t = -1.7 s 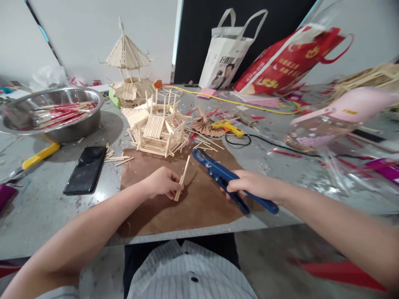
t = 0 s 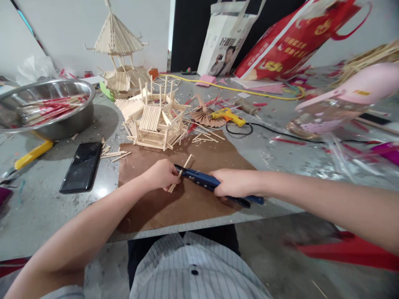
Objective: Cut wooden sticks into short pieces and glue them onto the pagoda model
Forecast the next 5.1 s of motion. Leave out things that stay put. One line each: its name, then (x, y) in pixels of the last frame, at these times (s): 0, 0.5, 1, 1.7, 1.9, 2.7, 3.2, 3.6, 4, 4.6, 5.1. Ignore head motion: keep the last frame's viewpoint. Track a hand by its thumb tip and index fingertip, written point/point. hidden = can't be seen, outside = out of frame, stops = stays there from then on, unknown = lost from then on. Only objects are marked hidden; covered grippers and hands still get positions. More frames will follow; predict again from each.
blue cutting pliers: (212, 184) (208, 180) (205, 181) (203, 180) (204, 180) (203, 180) (205, 180) (220, 148) (217, 145) (217, 142) (220, 149)
short wooden stick piece: (175, 182) (174, 182) (174, 182) (173, 181) (173, 181) (173, 181) (165, 175) hidden hidden hidden (165, 166)
left hand: (178, 182)/(174, 187) (178, 182)/(175, 187) (178, 182)/(174, 186) (177, 181)/(174, 186) (177, 180)/(173, 185) (177, 181)/(173, 185) (163, 177)/(158, 182) (114, 152)/(114, 152) (114, 153)/(115, 151) (131, 155)/(128, 156) (156, 171)/(153, 177)
right hand: (223, 195)/(216, 193) (196, 186)/(212, 194) (193, 172)/(211, 192) (193, 173)/(210, 189) (193, 173)/(210, 188) (193, 173)/(209, 188) (199, 168)/(213, 190) (216, 150)/(227, 149) (214, 150)/(227, 142) (217, 148)/(221, 141) (231, 134)/(228, 135)

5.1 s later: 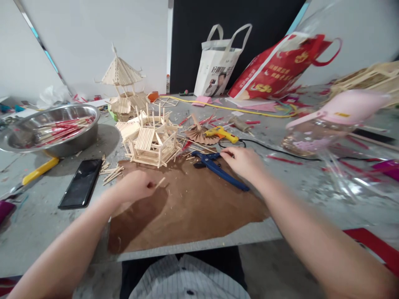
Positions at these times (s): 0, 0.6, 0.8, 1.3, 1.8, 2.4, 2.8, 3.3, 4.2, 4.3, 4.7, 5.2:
short wooden stick piece: (160, 184) (176, 190) (179, 190) hidden hidden hidden hidden hidden hidden hidden hidden hidden
red and clear chopstick wrapper: hidden hidden hidden hidden hidden hidden hidden hidden (189, 137) (189, 140) (188, 150) (198, 141)
long wooden chopstick: hidden hidden hidden hidden hidden hidden hidden hidden (189, 139) (189, 142) (188, 152) (197, 143)
left hand: (150, 189)/(148, 194) (172, 194)/(172, 197) (176, 195)/(175, 198) (175, 194)/(174, 196) (174, 195)/(175, 198) (174, 197)/(174, 199) (174, 196)/(174, 199) (174, 196)/(174, 199) (173, 194)/(173, 197) (173, 194)/(173, 197) (173, 195)/(173, 197) (174, 190)/(175, 189)
right hand: (223, 153)/(221, 153) (178, 183)/(173, 182) (180, 185)/(180, 190) (201, 135)/(198, 135) (189, 127)/(189, 126) (191, 129)/(192, 125) (189, 130)/(190, 127) (184, 117)/(186, 117) (186, 116)/(189, 119) unknown

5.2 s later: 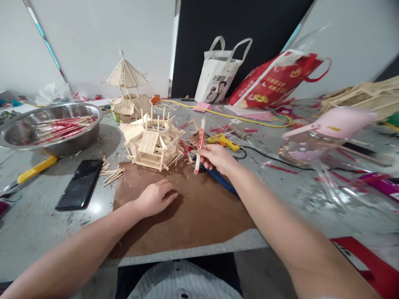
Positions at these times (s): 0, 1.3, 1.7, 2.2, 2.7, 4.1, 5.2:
red and clear chopstick wrapper: (200, 146) (189, 173) (183, 180) (188, 173) (218, 228) hidden hidden
long wooden chopstick: (199, 148) (196, 168) (198, 167) (203, 163) (233, 145) (191, 180) (237, 177)
long wooden chopstick: hidden hidden hidden hidden hidden (187, 170) (218, 140)
left hand: (177, 194)/(177, 193) (174, 186)/(168, 195) (177, 187)/(169, 196) (174, 184)/(169, 191) (192, 248)/(196, 256) (169, 184)/(169, 186) (144, 161)/(140, 165)
right hand: (197, 152)/(198, 157) (202, 162)/(197, 166) (187, 175)/(182, 177) (229, 144)/(224, 149) (258, 146)/(255, 149) (208, 156)/(203, 160) (250, 149)/(246, 148)

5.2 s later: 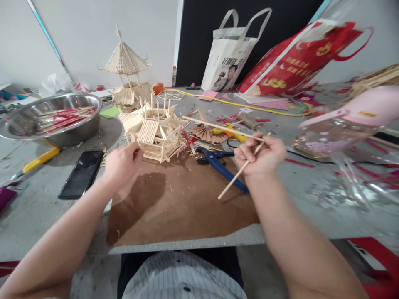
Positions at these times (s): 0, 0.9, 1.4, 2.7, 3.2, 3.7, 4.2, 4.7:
long wooden chopstick: (241, 169) (233, 189) (232, 190) (199, 162) (198, 162) (186, 158) (188, 157) (189, 154)
long wooden chopstick: (221, 128) (194, 151) (197, 153) stops
short wooden stick piece: hidden hidden (151, 173) (180, 180) (182, 181) (179, 180) stops
left hand: (142, 152)/(139, 156) (116, 170)/(117, 169) (149, 170)/(149, 172) (181, 185)/(184, 184) (182, 188)/(183, 188) (179, 184)/(179, 187) (180, 184)/(178, 189) (181, 186)/(178, 191)
right hand: (258, 138)/(253, 137) (206, 152)/(196, 151) (220, 142)/(213, 155) (187, 170)/(187, 169) (184, 175)/(181, 173) (180, 178)/(177, 177) stops

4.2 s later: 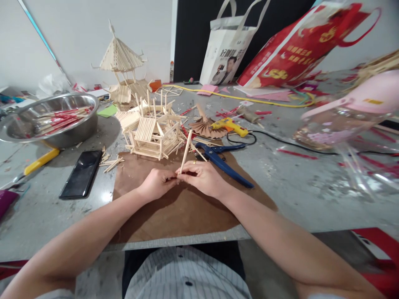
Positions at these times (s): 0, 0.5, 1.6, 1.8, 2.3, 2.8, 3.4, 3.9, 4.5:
blue cutting pliers: (223, 164) (223, 164) (260, 148) (266, 143) (215, 164) (209, 164) (207, 167) (217, 194) (207, 197)
long wooden chopstick: (186, 154) (187, 151) (179, 164) (178, 164) (179, 161) (182, 162) (190, 170) (176, 169) (181, 172)
short wooden stick piece: (179, 176) (178, 176) (173, 188) (173, 188) (174, 190) (177, 192) (180, 199) (168, 190) (169, 192)
left hand: (179, 181)/(177, 186) (180, 183)/(178, 188) (180, 194)/(176, 199) (180, 192)/(177, 198) (180, 196)/(181, 201) (184, 199)/(183, 205) (186, 204)/(183, 212) (174, 192)/(167, 199) (173, 196)/(167, 201)
right hand: (178, 176)/(175, 177) (178, 175)/(177, 176) (263, 155)/(268, 155) (264, 156)/(273, 161) (215, 175)/(214, 175) (205, 180)/(206, 175) (205, 184)/(198, 176) (219, 204)/(220, 203) (215, 209)/(217, 208)

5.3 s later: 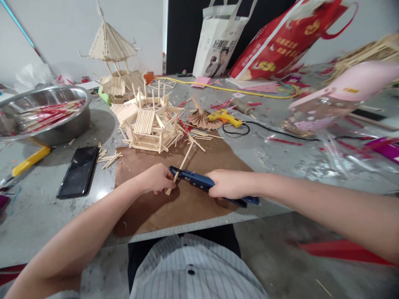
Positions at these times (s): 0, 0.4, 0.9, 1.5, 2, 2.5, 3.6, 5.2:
blue cutting pliers: (208, 184) (206, 184) (205, 184) (202, 182) (201, 182) (202, 182) (201, 180) (223, 143)
long wooden chopstick: (181, 166) (182, 167) (182, 166) (182, 166) (181, 166) (181, 166) (180, 149) (180, 149)
short wooden stick piece: (171, 184) (171, 184) (171, 185) (171, 184) (170, 184) (170, 184) (171, 183) (161, 168)
left hand: (175, 186)/(170, 193) (175, 186)/(169, 192) (175, 187)/(169, 192) (174, 186)/(169, 192) (174, 186)/(169, 192) (173, 186)/(168, 191) (173, 186)/(168, 191) (163, 173)/(161, 178)
right hand: (216, 194)/(215, 196) (209, 193)/(211, 195) (205, 192)/(208, 192) (192, 177)/(210, 196) (192, 178)/(209, 192) (192, 178)/(208, 191) (193, 178)/(206, 192) (193, 154)/(190, 151)

